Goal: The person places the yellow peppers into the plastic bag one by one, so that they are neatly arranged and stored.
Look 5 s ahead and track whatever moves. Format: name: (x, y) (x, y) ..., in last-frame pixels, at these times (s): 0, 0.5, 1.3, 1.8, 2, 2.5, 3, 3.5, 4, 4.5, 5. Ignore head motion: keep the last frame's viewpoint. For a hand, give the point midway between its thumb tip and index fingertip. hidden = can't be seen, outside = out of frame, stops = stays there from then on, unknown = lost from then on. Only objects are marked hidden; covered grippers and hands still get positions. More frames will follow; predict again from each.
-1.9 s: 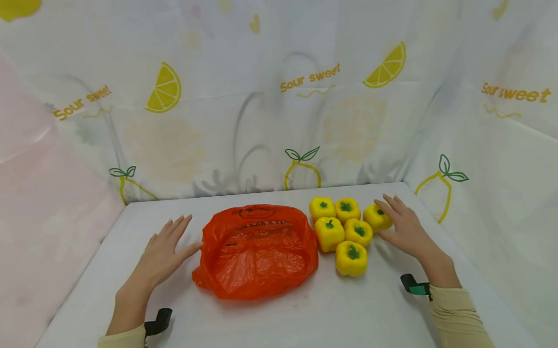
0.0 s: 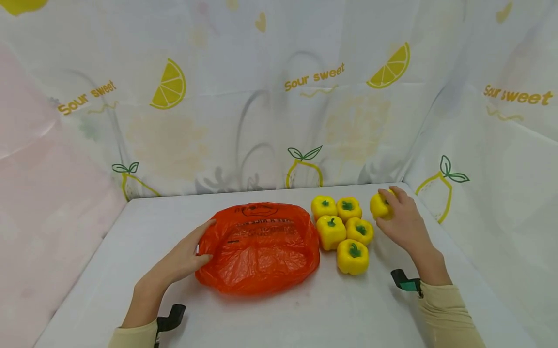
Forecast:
yellow bell pepper: (383, 204) (363, 204) (306, 210) (269, 220) (258, 227) (241, 229) stops
right hand: (376, 205) (356, 206) (298, 212) (260, 222) (247, 227) (235, 227) (234, 227) (240, 225) (250, 223) (268, 214) (303, 208)

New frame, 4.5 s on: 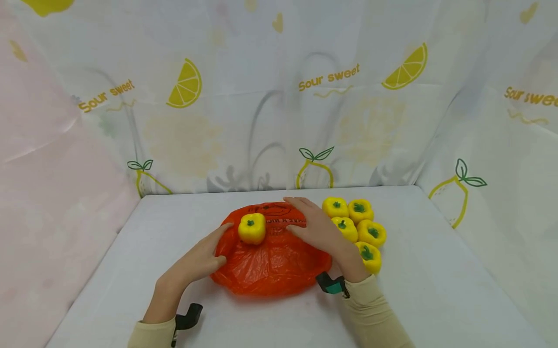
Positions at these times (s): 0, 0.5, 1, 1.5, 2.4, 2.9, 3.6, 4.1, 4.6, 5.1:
yellow bell pepper: (344, 231) (344, 231) (340, 233) (340, 233) (337, 234) (338, 229) (330, 210) (301, 217) (285, 221) (278, 225)
right hand: (280, 214) (316, 208) (329, 224) (333, 229) (329, 231) (333, 224) (321, 209) (295, 215) (279, 220) (274, 224)

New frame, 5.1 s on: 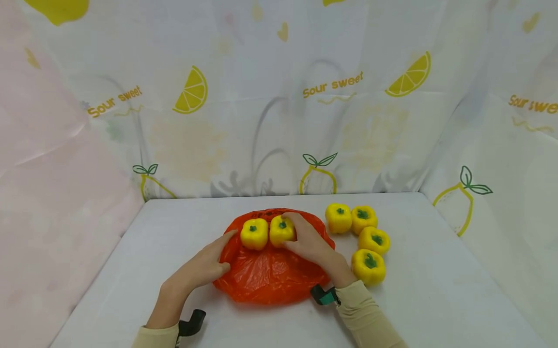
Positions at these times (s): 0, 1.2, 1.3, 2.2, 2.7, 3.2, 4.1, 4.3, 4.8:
yellow bell pepper: (338, 218) (338, 218) (338, 218) (338, 218) (337, 217) (334, 216) (334, 202) (330, 201) (310, 218)
right hand: (277, 230) (279, 226) (280, 223) (328, 206) (332, 215) (328, 216) (332, 202) (328, 200) (307, 216)

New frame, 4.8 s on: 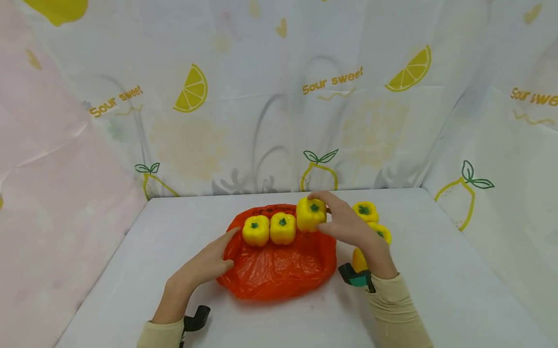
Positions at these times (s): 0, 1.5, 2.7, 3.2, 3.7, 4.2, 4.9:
yellow bell pepper: (310, 214) (309, 227) stops
yellow bell pepper: (380, 235) (380, 235) (377, 235) (378, 236) (377, 224) (320, 237) (265, 258)
right hand: (308, 212) (312, 227) (370, 236) (373, 234) (372, 221) (316, 234) (256, 260)

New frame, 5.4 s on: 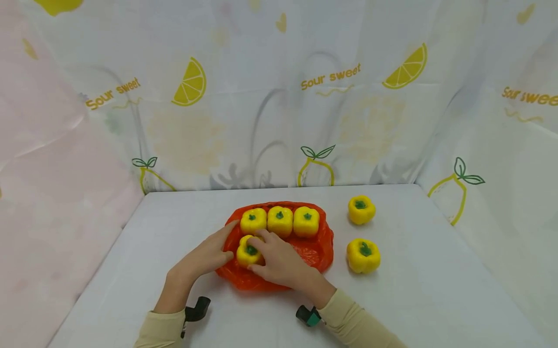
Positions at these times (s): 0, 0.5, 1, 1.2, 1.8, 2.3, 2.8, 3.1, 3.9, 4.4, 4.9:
yellow bell pepper: (364, 256) (364, 256) (364, 256) (364, 256) (364, 256) (366, 256) (364, 255) (358, 246) (321, 233) (292, 243) (281, 249)
right hand: (242, 257) (254, 254) (284, 250) (300, 246) (347, 249) (359, 255) (357, 253) (352, 245) (315, 234) (284, 245) (273, 251)

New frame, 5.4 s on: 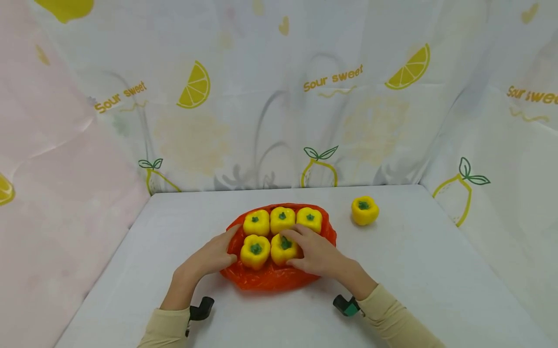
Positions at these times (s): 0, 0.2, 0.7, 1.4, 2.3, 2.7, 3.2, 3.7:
yellow bell pepper: (364, 211) (364, 211) (364, 211) (364, 211) (365, 212) (364, 215) (357, 211) (344, 211)
right hand: (278, 249) (281, 248) (309, 230) (349, 209) (361, 212) (359, 215) (352, 212) (338, 213)

